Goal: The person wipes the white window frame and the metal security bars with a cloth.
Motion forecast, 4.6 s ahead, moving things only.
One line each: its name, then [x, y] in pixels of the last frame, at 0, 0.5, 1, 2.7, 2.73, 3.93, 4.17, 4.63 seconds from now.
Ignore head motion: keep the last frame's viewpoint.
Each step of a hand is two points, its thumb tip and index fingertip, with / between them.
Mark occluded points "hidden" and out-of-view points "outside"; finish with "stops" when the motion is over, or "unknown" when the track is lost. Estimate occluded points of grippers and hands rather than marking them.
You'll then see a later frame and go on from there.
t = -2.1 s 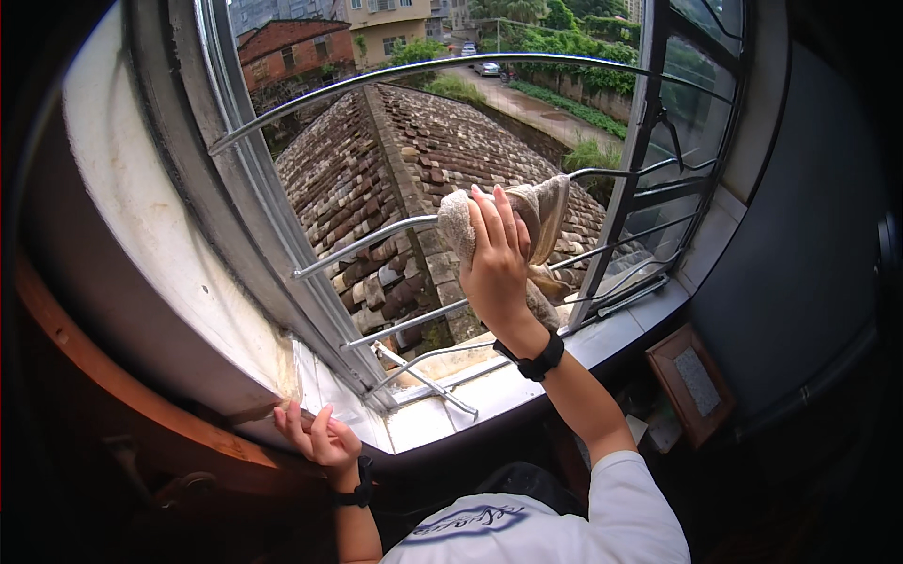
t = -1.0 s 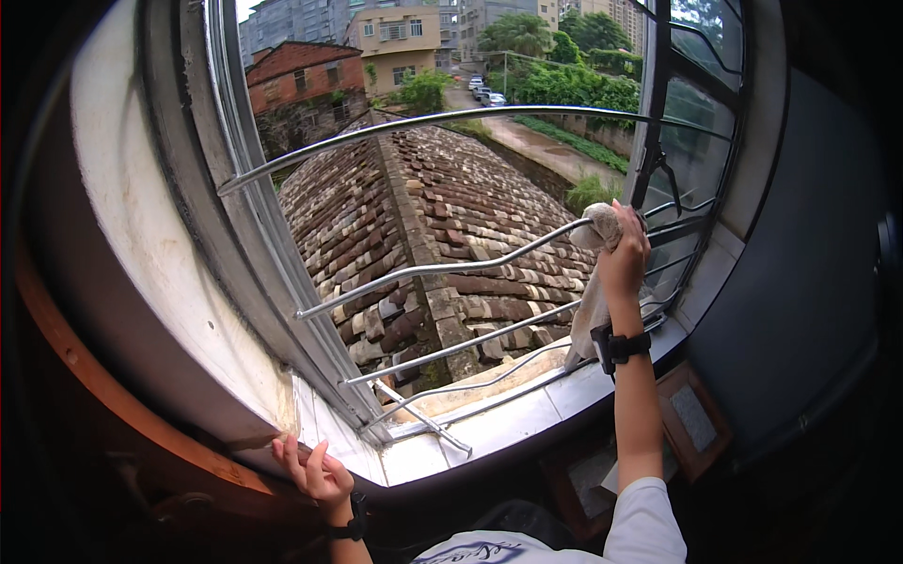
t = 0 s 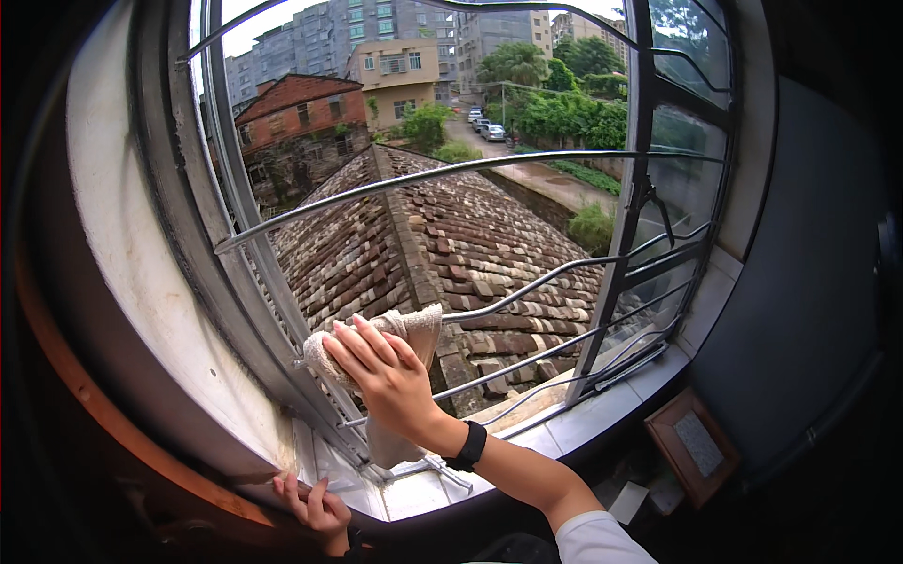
beige cleaning cloth: [402, 341] [577, 269] [542, 297] [489, 330] [480, 330] [338, 399] [369, 438] [338, 398]
right hand: [361, 368]/[331, 337] [586, 280]/[582, 252] [497, 327]/[483, 293] [432, 344]/[429, 296] [417, 350]/[415, 300] [328, 435]/[320, 407] [351, 459]/[349, 434] [316, 431]/[311, 400]

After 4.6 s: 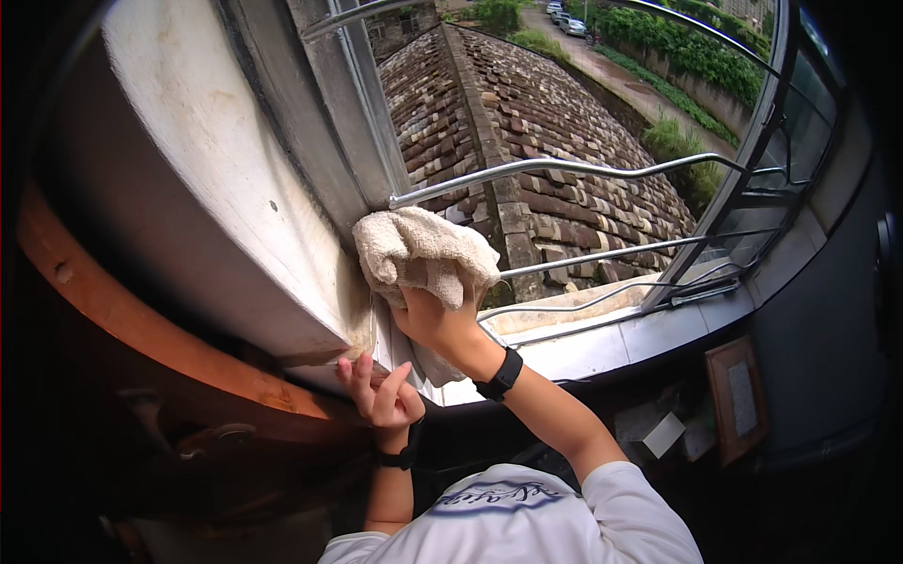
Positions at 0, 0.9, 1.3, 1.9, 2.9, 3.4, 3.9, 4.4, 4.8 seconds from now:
beige cleaning cloth: [423, 257] [451, 311] [462, 339] [463, 341] [463, 316] [453, 315] [441, 315] [457, 337] [452, 328]
right hand: [390, 297]/[390, 258] [427, 332]/[428, 307] [452, 359]/[450, 340] [451, 367]/[448, 348] [447, 346]/[444, 333] [433, 347]/[428, 332] [421, 348]/[416, 333] [440, 366]/[432, 351] [438, 354]/[431, 341]

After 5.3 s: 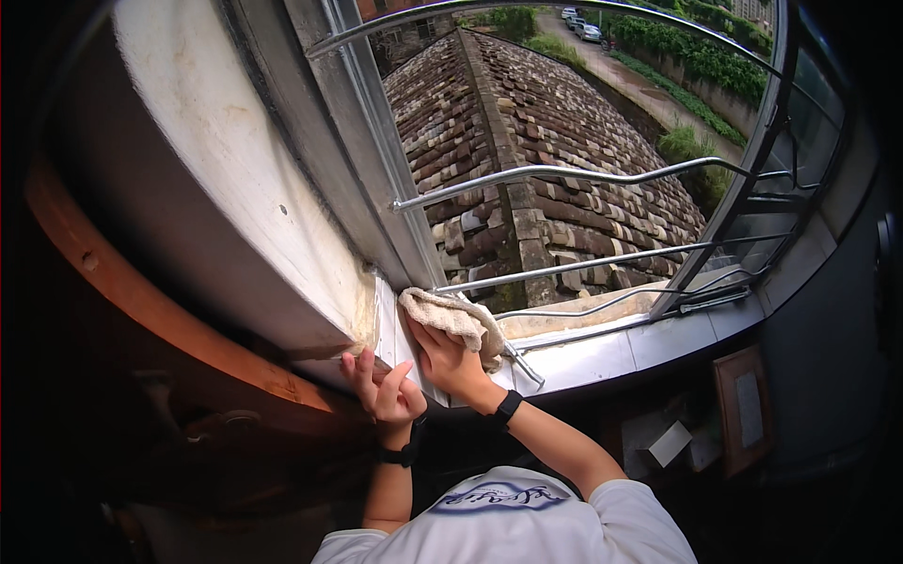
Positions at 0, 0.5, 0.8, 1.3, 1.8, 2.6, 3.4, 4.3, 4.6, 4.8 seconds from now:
beige cleaning cloth: [454, 319] [469, 326] [472, 332] [461, 366] [457, 366] [459, 372] [455, 373] stops
right hand: [424, 348]/[413, 321] [446, 350]/[429, 323] [449, 359]/[431, 331] [476, 350]/[480, 345] [456, 351]/[456, 349] [459, 353]/[458, 350] [449, 347]/[449, 348] stops

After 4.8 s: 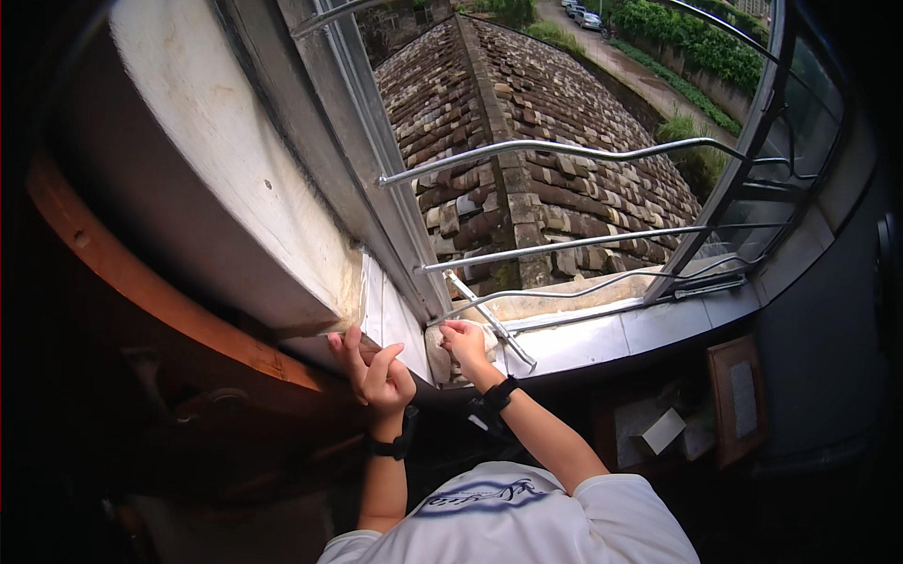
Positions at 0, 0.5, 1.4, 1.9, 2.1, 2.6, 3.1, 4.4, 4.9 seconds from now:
beige cleaning cloth: [444, 352] [453, 353] [449, 354] [450, 354] [449, 353] [470, 357] [573, 360] [594, 396] [614, 388]
metal-framed window sash: [378, 130] [378, 130] [378, 130] [378, 130] [378, 130] [378, 130] [378, 130] [378, 130] [397, 144]
left hand: [383, 357]/[396, 346] [389, 354]/[404, 343] [386, 358]/[399, 347] [387, 353]/[400, 342] [385, 356]/[398, 345] [387, 353]/[398, 340] [385, 353]/[396, 339] [534, 354]/[535, 361] [509, 351]/[522, 364]
right hand: [444, 327]/[441, 328] [449, 330]/[447, 329] [449, 336]/[449, 333] [451, 335]/[450, 332] [450, 334]/[449, 331] [484, 362]/[507, 371] [610, 344]/[594, 302] [604, 385]/[598, 379] [613, 384]/[612, 371]

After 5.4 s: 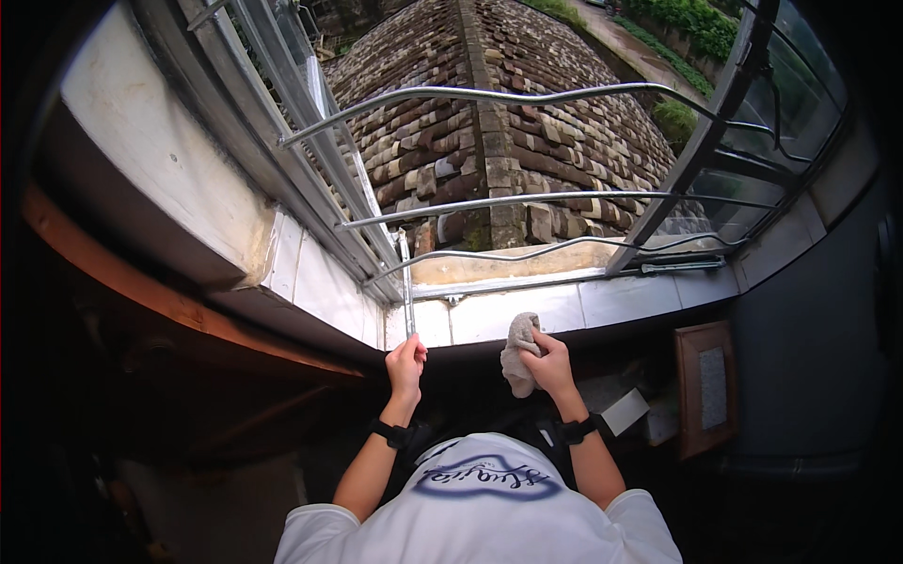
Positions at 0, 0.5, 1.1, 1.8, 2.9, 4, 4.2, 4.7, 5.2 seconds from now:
beige cleaning cloth: [519, 354] [485, 322] [459, 306] [474, 317] [454, 302] [459, 308] [457, 311] [473, 310] [476, 319]
metal-framed window sash: [310, 113] [323, 100] [329, 94] [326, 99] stops
left hand: [412, 335]/[422, 351] [410, 344]/[413, 363] [413, 356]/[417, 373] [398, 349]/[404, 365] [399, 348]/[404, 364] [414, 352]/[416, 369] [411, 351]/[414, 368] [409, 346]/[413, 364] [412, 352]/[419, 361]
right hand: [522, 349]/[526, 326] [477, 302]/[465, 284] [431, 261]/[425, 256] [420, 318]/[405, 306] [424, 274]/[416, 264] [427, 276]/[422, 265] [427, 263]/[422, 252] [428, 304]/[412, 294] [429, 324]/[414, 311]

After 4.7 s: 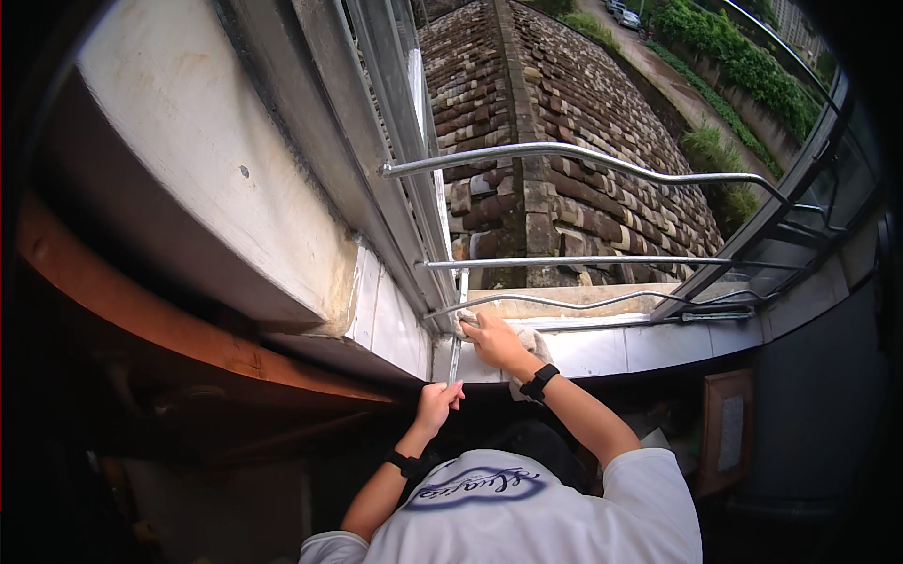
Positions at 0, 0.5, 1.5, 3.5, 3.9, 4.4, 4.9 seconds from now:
beige cleaning cloth: [525, 350] [528, 358] [526, 364] [481, 376] [487, 363] [486, 361] [496, 376]
left hand: [459, 382]/[460, 399] [460, 387]/[465, 396] [465, 388]/[472, 392] [467, 395]/[474, 400] [474, 394]/[482, 400] [479, 392]/[487, 397] [482, 390]/[489, 395]
right hand: [480, 339]/[464, 328] [479, 360]/[465, 346] [484, 362]/[467, 350] [477, 336]/[466, 323] [474, 296]/[470, 288] [478, 298]/[469, 287] [487, 337]/[475, 318]

